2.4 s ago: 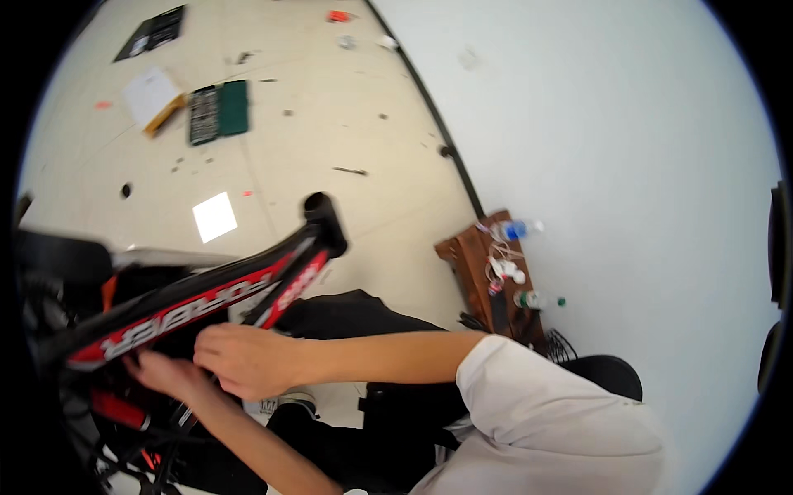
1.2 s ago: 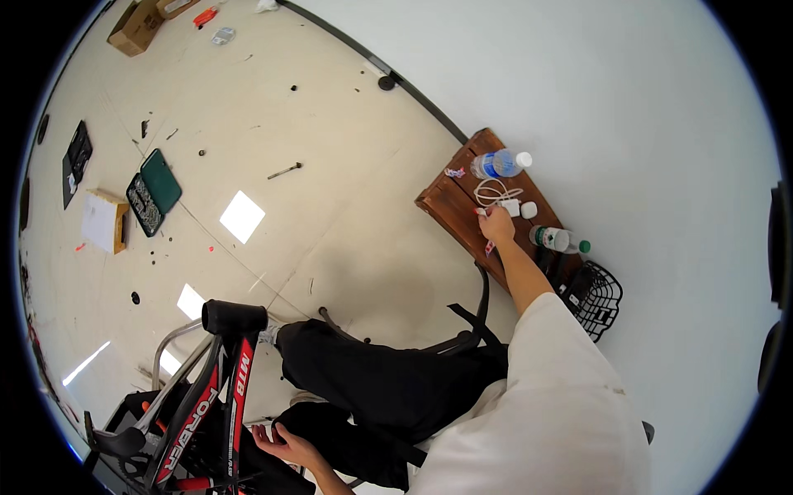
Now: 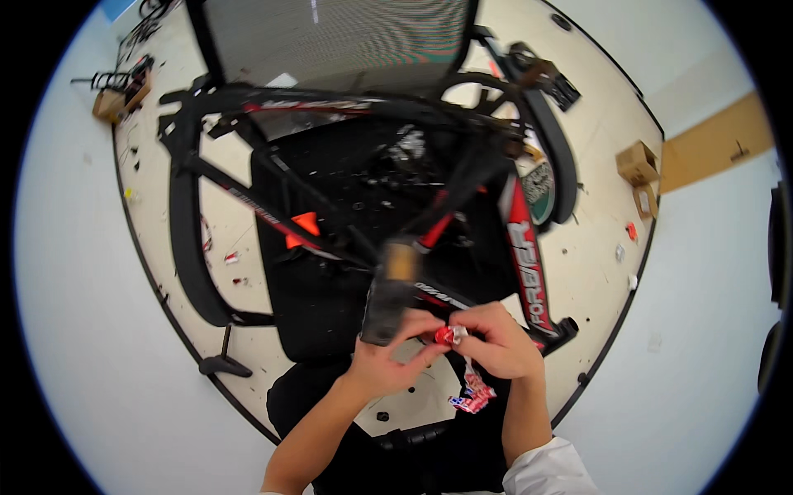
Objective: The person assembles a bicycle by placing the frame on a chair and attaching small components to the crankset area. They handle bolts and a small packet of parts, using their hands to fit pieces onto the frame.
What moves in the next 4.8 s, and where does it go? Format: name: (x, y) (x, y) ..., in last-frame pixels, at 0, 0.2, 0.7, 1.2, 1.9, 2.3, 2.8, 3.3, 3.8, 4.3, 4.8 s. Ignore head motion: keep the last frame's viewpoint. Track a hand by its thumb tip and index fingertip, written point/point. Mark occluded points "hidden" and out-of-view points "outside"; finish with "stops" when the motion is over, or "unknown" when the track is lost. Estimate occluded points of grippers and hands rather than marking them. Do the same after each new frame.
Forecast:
red and white candy packet: (463, 369) (413, 383) (314, 327) (309, 303) (293, 295) (292, 297) (293, 295) (299, 302) (302, 306) (304, 327) (367, 372)
left hand: (442, 347)/(438, 323) (394, 359)/(388, 343) (301, 313)/(298, 300) (298, 302)/(317, 303) (289, 303)/(296, 286) (293, 304)/(304, 287) (291, 299)/(300, 291) (296, 303)/(303, 294) (296, 303)/(305, 300) (297, 327)/(303, 325) (301, 405)/(304, 395)
right hand: (455, 342)/(459, 344) (403, 351)/(397, 353) (314, 308)/(318, 325) (316, 299)/(324, 305) (310, 293)/(313, 300) (312, 294)/(311, 291) (314, 299)/(315, 295) (313, 302)/(314, 297) (317, 307)/(317, 302) (321, 335)/(309, 309) (321, 382)/(311, 367)

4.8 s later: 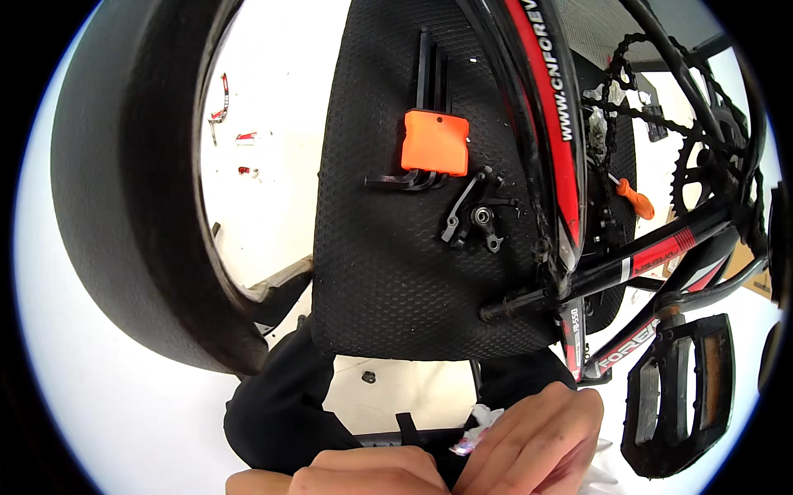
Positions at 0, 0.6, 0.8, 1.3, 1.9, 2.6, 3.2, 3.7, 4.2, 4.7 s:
red and white candy packet: (478, 428) (415, 441) (417, 448) (414, 438) (415, 423) (306, 324) (540, 436) (487, 469) hidden hidden
left hand: outside outside outside outside outside (464, 341)/(465, 336) (506, 334)/(492, 334) (478, 318)/(455, 321) (486, 328)/(478, 324) (458, 278)/(448, 264)
right hand: outside outside outside outside outside/(497, 474) (463, 285)/(406, 286) (572, 416)/(557, 419) (488, 469)/(488, 472) (537, 433)/(537, 428) (591, 288)/(594, 277)

